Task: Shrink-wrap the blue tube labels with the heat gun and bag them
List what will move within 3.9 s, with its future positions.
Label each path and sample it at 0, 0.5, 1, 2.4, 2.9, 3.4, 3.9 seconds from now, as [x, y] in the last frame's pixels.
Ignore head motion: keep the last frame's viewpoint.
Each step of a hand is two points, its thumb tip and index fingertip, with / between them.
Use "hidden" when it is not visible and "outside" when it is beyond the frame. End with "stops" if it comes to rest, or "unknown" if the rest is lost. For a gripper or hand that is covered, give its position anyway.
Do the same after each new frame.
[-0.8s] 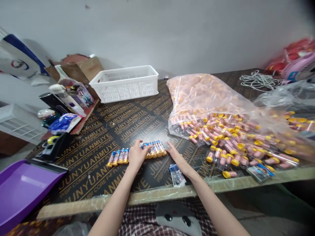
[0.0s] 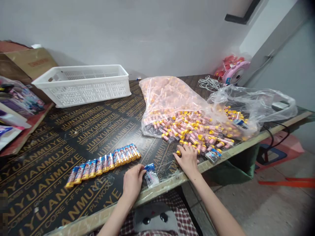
pink tube with yellow cap: [181, 153] [169, 160] [151, 174] [150, 183] [111, 162] [111, 161] [111, 159]
blue label sleeve: [147, 170] [141, 167] [135, 167] [147, 177] [109, 159] [109, 158] [110, 156]
left hand: [144, 170]/[145, 172] [144, 168]/[139, 165] [131, 162]/[132, 168] [151, 177]/[152, 179] [120, 157]/[114, 157] [123, 156]/[123, 161] [143, 169]/[145, 171]
right hand: [176, 152]/[177, 147] [171, 160]/[164, 155] [158, 178]/[150, 170] [156, 194]/[153, 165] [153, 155]/[155, 141] [159, 135]/[161, 131] [162, 147]/[161, 146]

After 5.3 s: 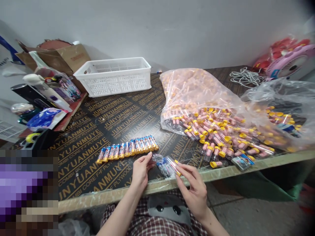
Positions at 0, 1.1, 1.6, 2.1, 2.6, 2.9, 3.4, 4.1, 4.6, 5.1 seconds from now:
pink tube with yellow cap: [173, 167] [168, 179] [168, 178] [149, 165] [126, 147] stops
blue label sleeve: [157, 159] [167, 172] [166, 171] [148, 160] [126, 144] stops
pink tube with yellow cap: hidden hidden hidden [177, 164] [178, 164] [178, 164] [187, 162] [175, 165] [171, 168] [166, 171]
blue label sleeve: hidden hidden hidden hidden hidden [163, 164] [163, 163] [157, 157] [158, 159] [163, 166]
left hand: [153, 153]/[153, 157] [171, 173]/[170, 173] [170, 172]/[168, 174] [151, 157]/[146, 157] [136, 142]/[131, 143] [162, 164]/[160, 164] [161, 164]/[160, 166] [155, 154]/[154, 156] [152, 154]/[153, 159] [165, 164]/[165, 162]
right hand: [180, 176]/[176, 166] [173, 191]/[170, 164] [173, 190]/[170, 163] [169, 177]/[175, 152] [179, 162]/[177, 151] [177, 164]/[173, 155] [187, 163]/[185, 154] [183, 178]/[181, 168] [180, 180]/[175, 171] [176, 179]/[172, 165]

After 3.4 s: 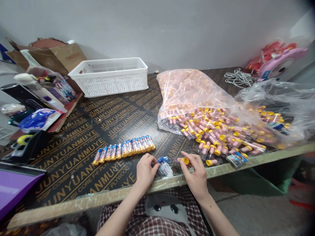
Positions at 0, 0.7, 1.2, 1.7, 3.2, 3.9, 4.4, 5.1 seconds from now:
pink tube with yellow cap: [184, 161] [171, 164] [168, 167] [163, 170] [115, 149] [120, 150] stops
blue label sleeve: [160, 163] [154, 157] [155, 159] [160, 165] [114, 146] [120, 147] stops
pink tube with yellow cap: hidden hidden hidden hidden hidden [206, 147] [177, 159] [168, 166]
blue label sleeve: hidden hidden hidden hidden hidden [161, 163] [157, 157] [156, 158]
left hand: [158, 164]/[157, 166] [152, 153]/[151, 156] [149, 153]/[150, 159] [162, 163]/[162, 161] [123, 143]/[116, 144] [159, 162]/[160, 164] [160, 159]/[155, 156] [151, 153]/[153, 157]
right hand: [183, 161]/[182, 153] [179, 176]/[177, 167] [176, 179]/[172, 170] [173, 178]/[169, 164] [179, 169]/[181, 151] [202, 148]/[204, 139] [183, 168]/[179, 161] [176, 176]/[171, 166]

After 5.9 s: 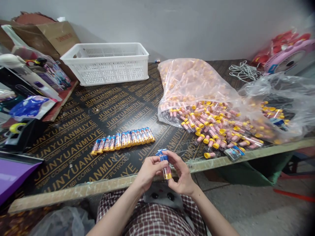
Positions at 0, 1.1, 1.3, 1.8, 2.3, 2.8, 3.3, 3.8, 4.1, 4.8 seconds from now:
pink tube with yellow cap: [166, 167] [110, 142] [111, 142] stops
blue label sleeve: [164, 160] [110, 138] [111, 138] stops
pink tube with yellow cap: hidden hidden hidden hidden [184, 159] [182, 158] [173, 158] [164, 162] [166, 168] [166, 168]
blue label sleeve: hidden hidden hidden hidden [162, 155] [156, 151] [157, 152] [161, 157] [164, 161] [164, 162]
left hand: [169, 162]/[169, 163] [117, 133]/[109, 133] [133, 138]/[131, 140] [158, 152]/[158, 156] [158, 156]/[158, 158] [160, 153]/[157, 150] [152, 147]/[152, 152] [160, 152]/[160, 149] [168, 162]/[168, 163] [168, 163]/[167, 164]
right hand: [171, 179]/[167, 153] [183, 118]/[188, 115] [183, 121]/[186, 119] [178, 144]/[177, 138] [181, 159]/[179, 153] [178, 158]/[178, 155] [178, 166]/[175, 155] [172, 170]/[166, 157] [171, 178]/[168, 153] [170, 179]/[169, 153]

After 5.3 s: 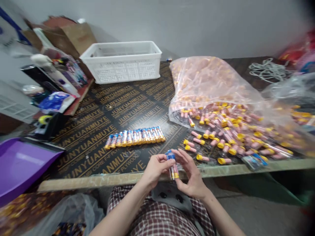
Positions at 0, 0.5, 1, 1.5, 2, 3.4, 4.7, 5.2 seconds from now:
pink tube with yellow cap: [173, 167] [120, 138] [120, 139] [120, 139] [120, 139] [120, 139] hidden hidden
blue label sleeve: [171, 161] [120, 134] [121, 136] [121, 136] [121, 136] [121, 136] hidden hidden
pink tube with yellow cap: [190, 149] [189, 147] [195, 147] [198, 150] [187, 156] [178, 170] [114, 139] [115, 141]
blue label sleeve: hidden hidden [170, 156] [172, 156] [168, 151] [176, 163] [114, 135] [116, 137]
left hand: [175, 160]/[172, 161] [122, 132]/[117, 135] [170, 155]/[166, 154] [168, 155]/[166, 156] [166, 147]/[164, 148] [181, 164]/[180, 165] [118, 133]/[111, 137] [168, 153]/[165, 152]
right hand: [177, 176]/[180, 150] [187, 150]/[187, 142] [193, 150]/[192, 143] [199, 154]/[196, 147] [193, 167]/[192, 158] [182, 182]/[181, 155] [181, 152]/[182, 141] [189, 150]/[185, 142]

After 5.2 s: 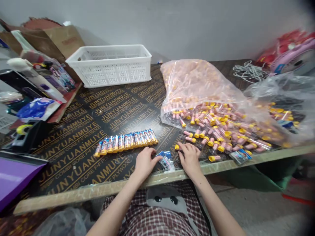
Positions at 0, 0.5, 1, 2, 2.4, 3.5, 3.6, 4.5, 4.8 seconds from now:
pink tube with yellow cap: [180, 148] [183, 149] [181, 158] [166, 166] [168, 173] [142, 135] [147, 133] [150, 135] [150, 135]
blue label sleeve: [162, 158] [163, 158] [158, 153] [163, 159] [166, 166] [141, 132] [146, 129] [148, 131] [148, 131]
left hand: [160, 156]/[157, 155] [160, 157]/[162, 157] [159, 154]/[154, 151] [162, 155]/[162, 153] [171, 167]/[170, 168] [148, 131]/[141, 129] [152, 129]/[144, 127] [161, 157]/[161, 162] [159, 158]/[160, 159]
right hand: [181, 151]/[177, 143] [184, 151]/[185, 138] [183, 164]/[182, 156] [175, 174]/[171, 159] [174, 185]/[169, 159] [172, 162]/[177, 144] [171, 162]/[175, 146] [193, 142]/[192, 139] [192, 147]/[190, 142]

